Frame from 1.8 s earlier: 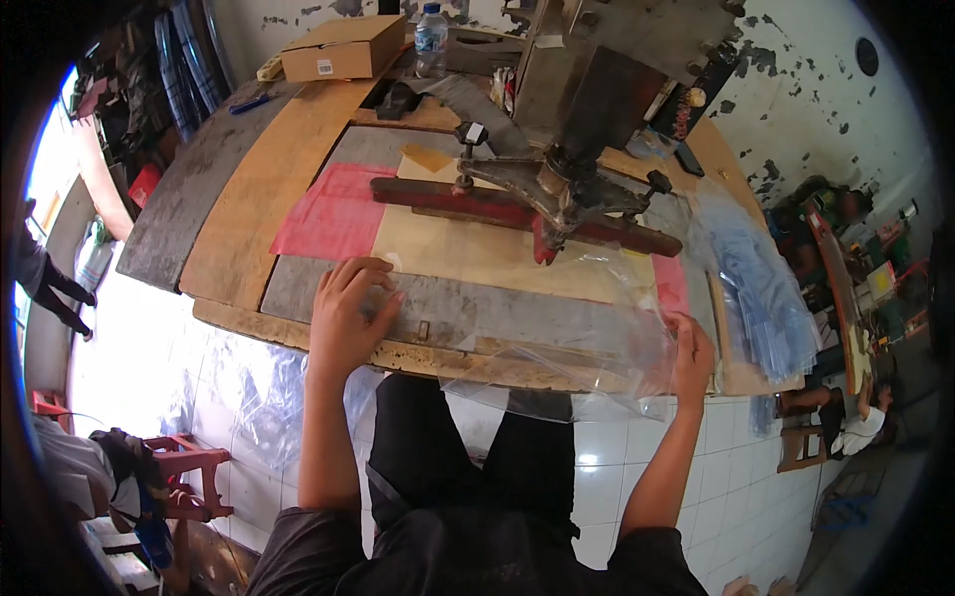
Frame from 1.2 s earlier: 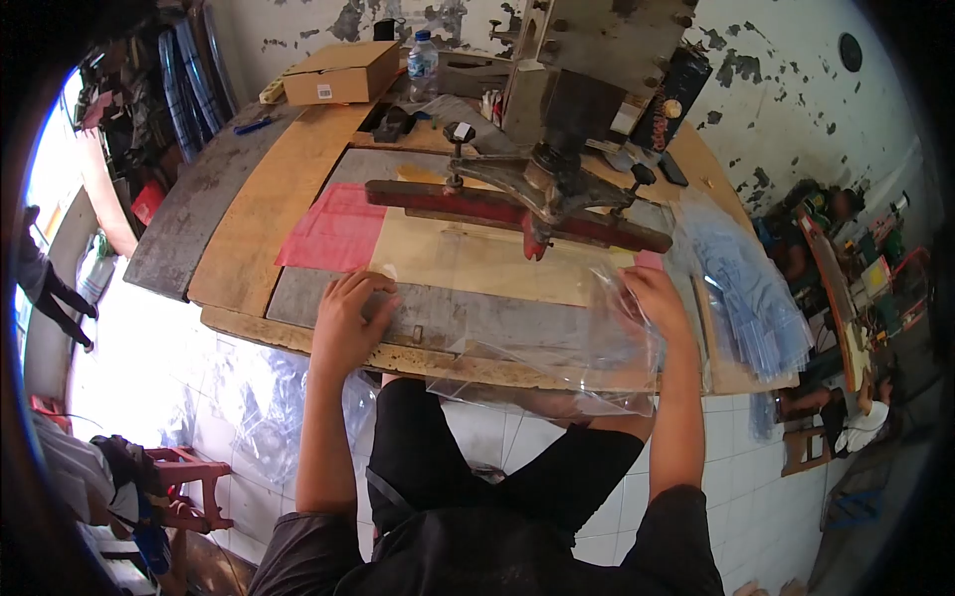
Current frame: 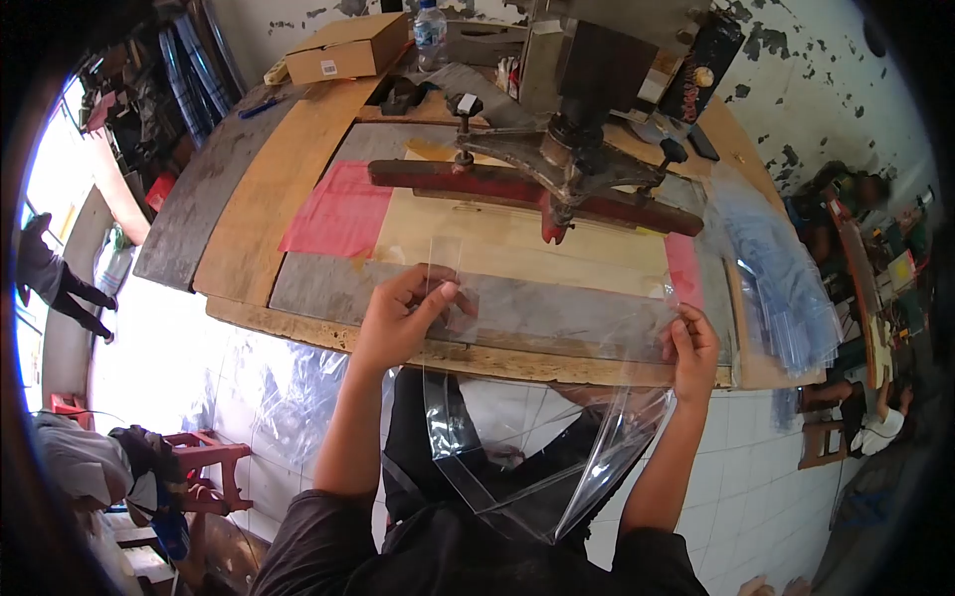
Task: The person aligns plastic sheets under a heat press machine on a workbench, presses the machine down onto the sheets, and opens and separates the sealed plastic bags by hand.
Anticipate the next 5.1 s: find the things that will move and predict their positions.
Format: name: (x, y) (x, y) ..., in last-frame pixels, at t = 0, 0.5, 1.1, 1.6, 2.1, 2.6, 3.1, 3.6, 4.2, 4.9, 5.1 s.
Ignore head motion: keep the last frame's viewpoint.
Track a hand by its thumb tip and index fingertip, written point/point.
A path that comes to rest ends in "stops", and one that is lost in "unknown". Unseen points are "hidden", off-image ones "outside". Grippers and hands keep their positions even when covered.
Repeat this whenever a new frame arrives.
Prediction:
clear plastic bag: (540, 380) (529, 374) (528, 374) (529, 368) (534, 370) (550, 371) (581, 385) (564, 410) (570, 407) (586, 423) (578, 431)
left hand: (452, 287)/(460, 285) (434, 279)/(437, 296) (438, 280)/(448, 282) (434, 276)/(439, 280) (442, 272)/(434, 248) (429, 274)/(420, 240) (367, 256)/(344, 205) (369, 295)/(378, 259) (406, 323)/(408, 263) (447, 287)/(415, 237) (528, 414)/(507, 393)
right hand: (674, 321)/(670, 306) (661, 322)/(661, 308) (661, 323)/(661, 309) (663, 329)/(667, 312) (663, 330)/(665, 312) (691, 334)/(696, 312) (762, 386)/(782, 340) (764, 358)/(774, 324) (763, 355)/(769, 325) (756, 403)/(770, 375) (718, 398)/(731, 371)

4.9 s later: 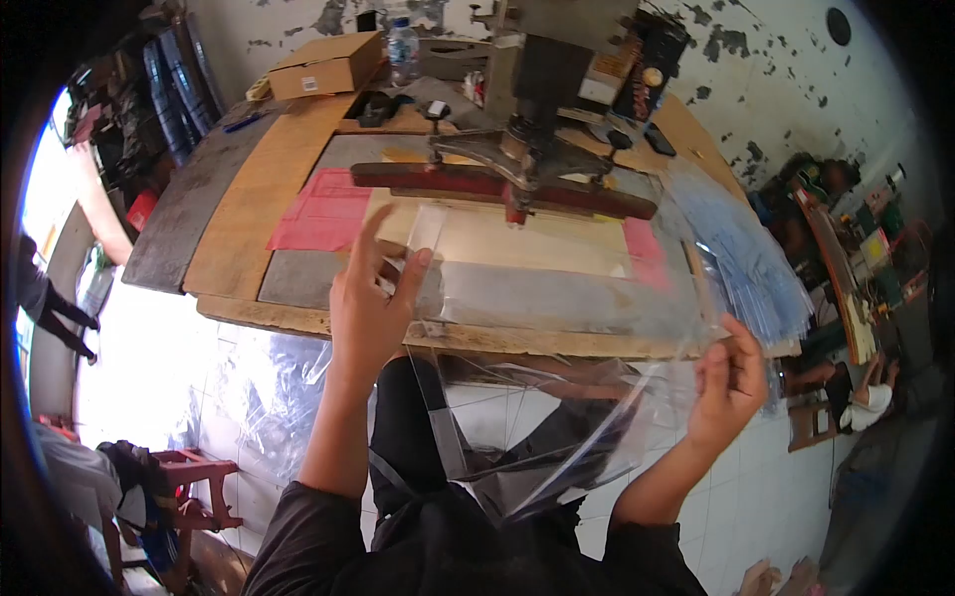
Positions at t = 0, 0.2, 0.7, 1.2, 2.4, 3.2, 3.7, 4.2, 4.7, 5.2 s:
clear plastic bag: (552, 365) (547, 377) (496, 389) (475, 374) (486, 366) (501, 389) (516, 385) (527, 403) (532, 406) (535, 409)
left hand: (423, 256)/(396, 215) (500, 365)/(480, 349) (564, 405)/(569, 370) (519, 388)/(491, 372) (385, 375)/(381, 377) (495, 369)/(499, 365) (533, 392)/(541, 376) (545, 370)/(551, 351) stops
right hand: (713, 343)/(724, 318) (674, 339)/(683, 316) (598, 361)/(610, 334) (545, 452)/(569, 362) (566, 466)/(606, 368) (591, 389)/(605, 355) (534, 413)/(545, 329) (545, 392)/(556, 341) (559, 365)/(567, 333) (566, 358)/(576, 334)

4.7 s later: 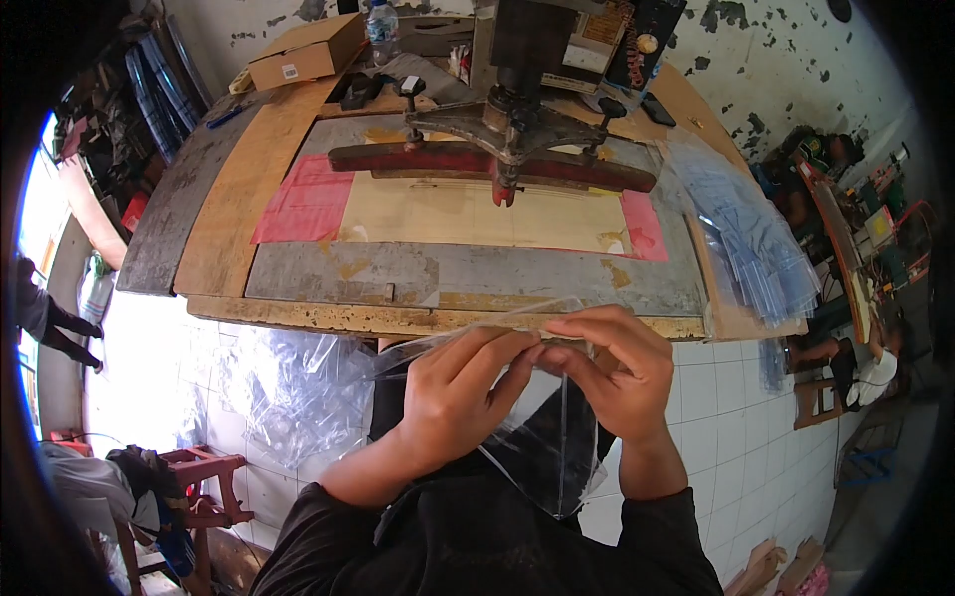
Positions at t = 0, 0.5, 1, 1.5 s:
right hand: (549, 356)/(556, 322) (556, 349)/(566, 323) (563, 345)/(570, 324) (569, 341)/(578, 325)

